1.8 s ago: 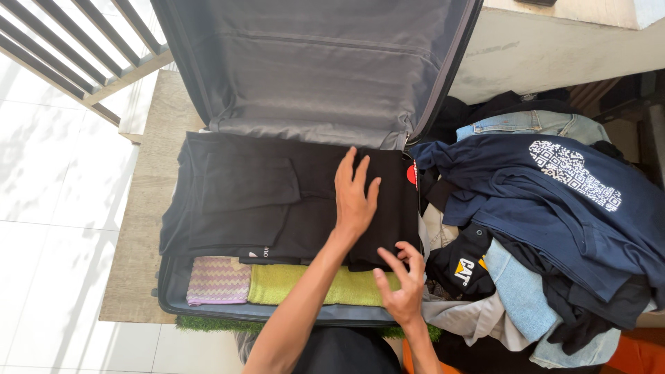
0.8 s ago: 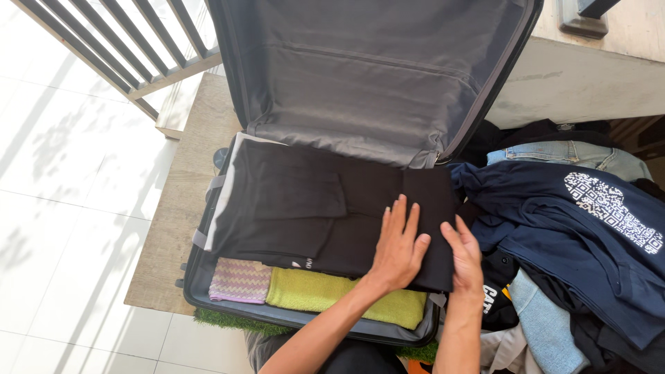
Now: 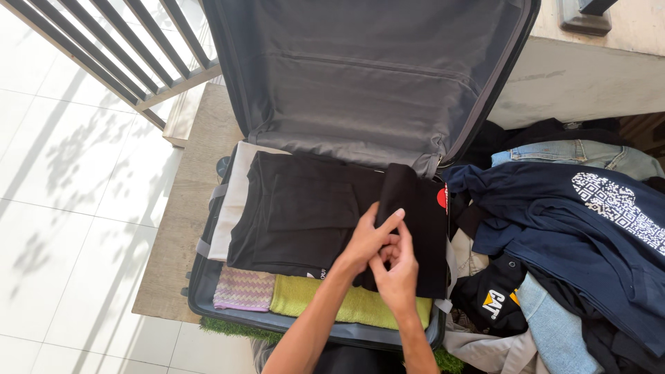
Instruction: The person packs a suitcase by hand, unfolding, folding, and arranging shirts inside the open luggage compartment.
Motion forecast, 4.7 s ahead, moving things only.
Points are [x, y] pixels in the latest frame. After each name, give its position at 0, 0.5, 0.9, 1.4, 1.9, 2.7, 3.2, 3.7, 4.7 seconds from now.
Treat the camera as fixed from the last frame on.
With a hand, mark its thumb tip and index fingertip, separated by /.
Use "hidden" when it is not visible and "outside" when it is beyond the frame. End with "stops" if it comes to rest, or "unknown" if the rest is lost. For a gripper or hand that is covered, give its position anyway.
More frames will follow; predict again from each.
black T-shirt with white leaf logo: [324, 218] [323, 223] [322, 220] [318, 220] [328, 223] [306, 221] [301, 220] [299, 222] [321, 229]
left hand: [398, 215]/[397, 213] [390, 216]/[368, 188] [378, 230]/[372, 201] [381, 235]/[369, 204] [386, 239]/[375, 209] [337, 210]/[346, 224] [311, 203]/[299, 191] [331, 236]/[317, 205] [342, 215]/[330, 195]
right hand: [370, 251]/[397, 220] [400, 246]/[419, 231] [388, 253]/[414, 234] [391, 242]/[409, 230] [394, 244]/[405, 223] [325, 264]/[348, 217] [347, 246]/[355, 226] [344, 233]/[357, 221] [352, 246]/[366, 218]

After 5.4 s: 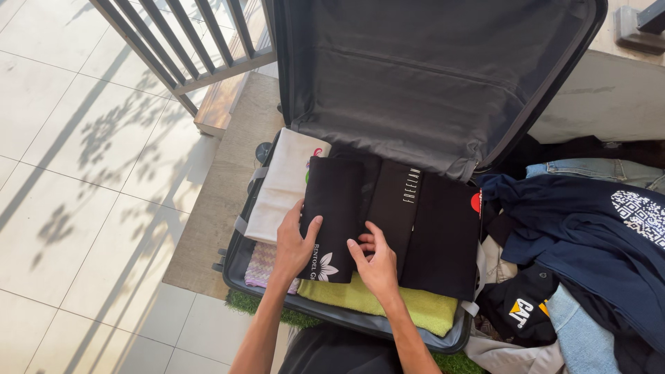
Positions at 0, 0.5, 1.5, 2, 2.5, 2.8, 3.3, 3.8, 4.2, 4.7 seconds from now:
black T-shirt with white leaf logo: [332, 218] [328, 213] [311, 214] [308, 201] [303, 194] [305, 194] [306, 194] [302, 190] [306, 192] [308, 195]
left hand: [319, 217]/[303, 200] [310, 222]/[299, 203] [252, 182]/[303, 185] [292, 160]/[296, 155] [293, 151]/[295, 142] [285, 147]/[270, 125] [311, 182]/[306, 150] [305, 172]/[303, 143] [307, 169]/[301, 135] [313, 178]/[305, 141]
right hand: [350, 242]/[367, 223] [333, 238]/[353, 221] [295, 218]/[310, 181] [291, 198]/[314, 179] [291, 191]/[319, 177] [294, 194]/[325, 183] [318, 203]/[334, 192] [329, 190]/[345, 182] [300, 175]/[318, 157] [305, 187]/[326, 166]

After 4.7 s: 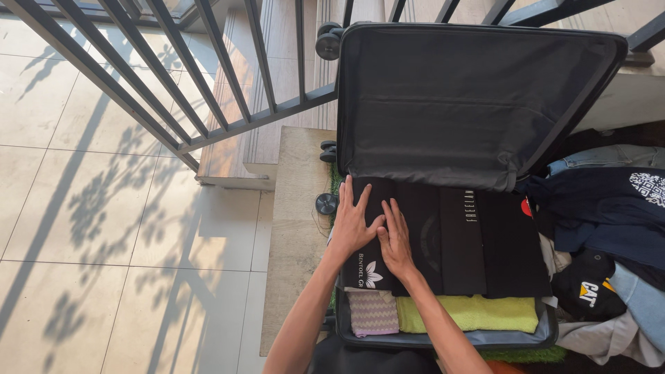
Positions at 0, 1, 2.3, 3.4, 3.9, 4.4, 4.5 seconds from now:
black T-shirt with white leaf logo: [368, 232] [360, 231] [339, 210] stops
navy T-shirt with QR-code print: [608, 210] [608, 210] [608, 210] [614, 217] [620, 247] [554, 269] [545, 266]
left hand: [383, 218]/[366, 186] [368, 219]/[358, 194] [423, 274]/[419, 251] [483, 261]/[472, 250] [598, 248]/[581, 241] [557, 200]/[567, 206] [543, 198]/[558, 203]
right hand: [379, 228]/[385, 203] [351, 282]/[374, 237] [486, 295]/[479, 274] outside outside outside outside

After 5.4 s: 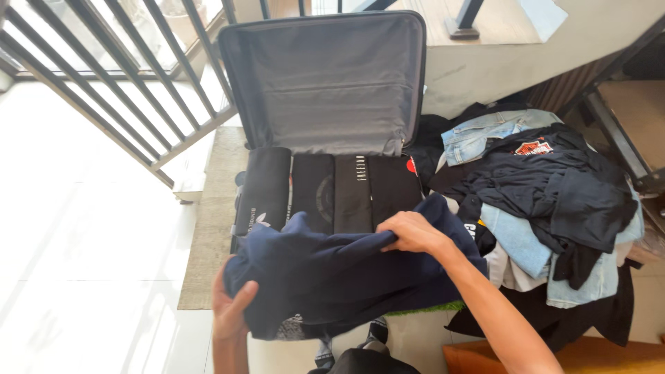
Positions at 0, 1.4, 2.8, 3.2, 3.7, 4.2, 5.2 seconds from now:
navy T-shirt with QR-code print: [343, 275] [309, 302] [295, 308] [306, 305] [317, 291] [349, 247] [351, 190]
left hand: [256, 281]/[244, 250] [204, 290]/[199, 273] [168, 299]/[163, 282] [160, 293]/[161, 277] [145, 268]/[147, 253] [228, 190]/[230, 182] [185, 130]/[192, 114]
right hand: [382, 251]/[382, 239] [435, 287]/[432, 278] [442, 275]/[440, 258] [473, 269]/[468, 264] [512, 231]/[510, 232] [491, 197]/[491, 192] [550, 132]/[547, 133]

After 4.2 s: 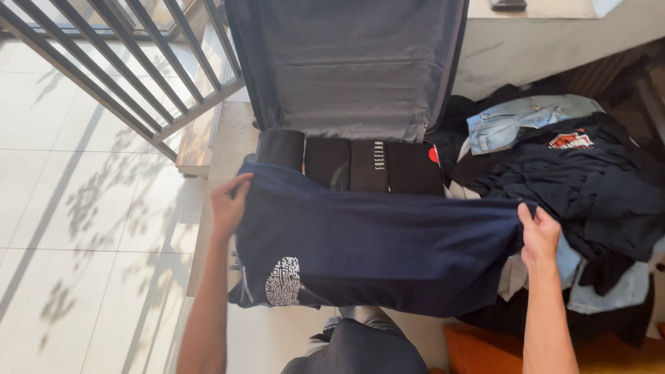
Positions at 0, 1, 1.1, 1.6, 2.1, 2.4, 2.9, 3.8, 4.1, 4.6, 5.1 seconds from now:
navy T-shirt with QR-code print: [374, 249] [391, 200] [392, 206] [388, 206] [401, 174] [403, 171] [384, 196] [382, 194] [375, 205] [371, 211] [367, 216]
left hand: [247, 180]/[250, 172] [208, 115]/[218, 98] [237, 117]/[243, 105] [278, 132]/[277, 125] [258, 80]/[263, 65] [272, 79]/[277, 62] [289, 117]/[285, 108] [268, 210]/[251, 193] [244, 253]/[233, 252] [266, 300]/[261, 295] [238, 323]/[237, 317]
right hand: [524, 204]/[524, 199] [610, 144]/[605, 144] [581, 150]/[576, 150] [518, 162]/[520, 164] [574, 122]/[573, 119] [558, 106]/[559, 103] [485, 142]/[494, 137] [464, 196]/[473, 186] [482, 227]/[493, 218] [468, 298]/[462, 296] [456, 298]/[434, 296]

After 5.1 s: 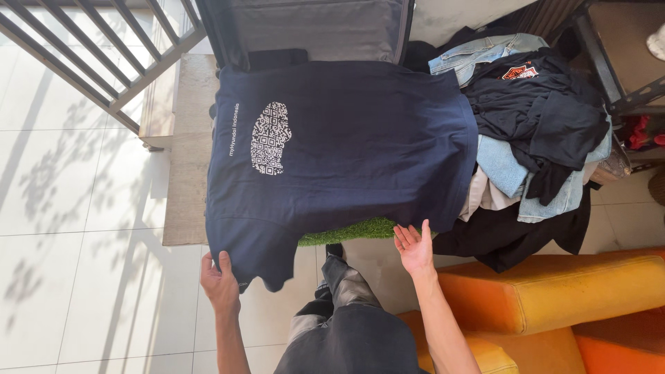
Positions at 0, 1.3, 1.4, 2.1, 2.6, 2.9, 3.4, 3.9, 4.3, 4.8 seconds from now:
navy T-shirt with QR-code print: [341, 151] [364, 168] [359, 164] [348, 163] [347, 146] [348, 122] [355, 115] [355, 112] [361, 108] [352, 116]
left hand: [224, 253]/[223, 250] [237, 253]/[243, 245] [250, 258]/[252, 252] [233, 264]/[235, 257] [208, 207]/[215, 204] [204, 150]/[213, 153] [246, 122]/[243, 117] [245, 116]/[249, 115] [261, 124]/[256, 118] [245, 135]/[244, 136]
right hand: [427, 223]/[408, 226] [515, 223]/[507, 214] [505, 224]/[501, 216] [499, 220]/[493, 220] [516, 194]/[509, 202] [501, 161]/[510, 158] [477, 140]/[505, 130] [420, 164]/[434, 142] [422, 135]/[435, 116] [441, 133]/[452, 119]

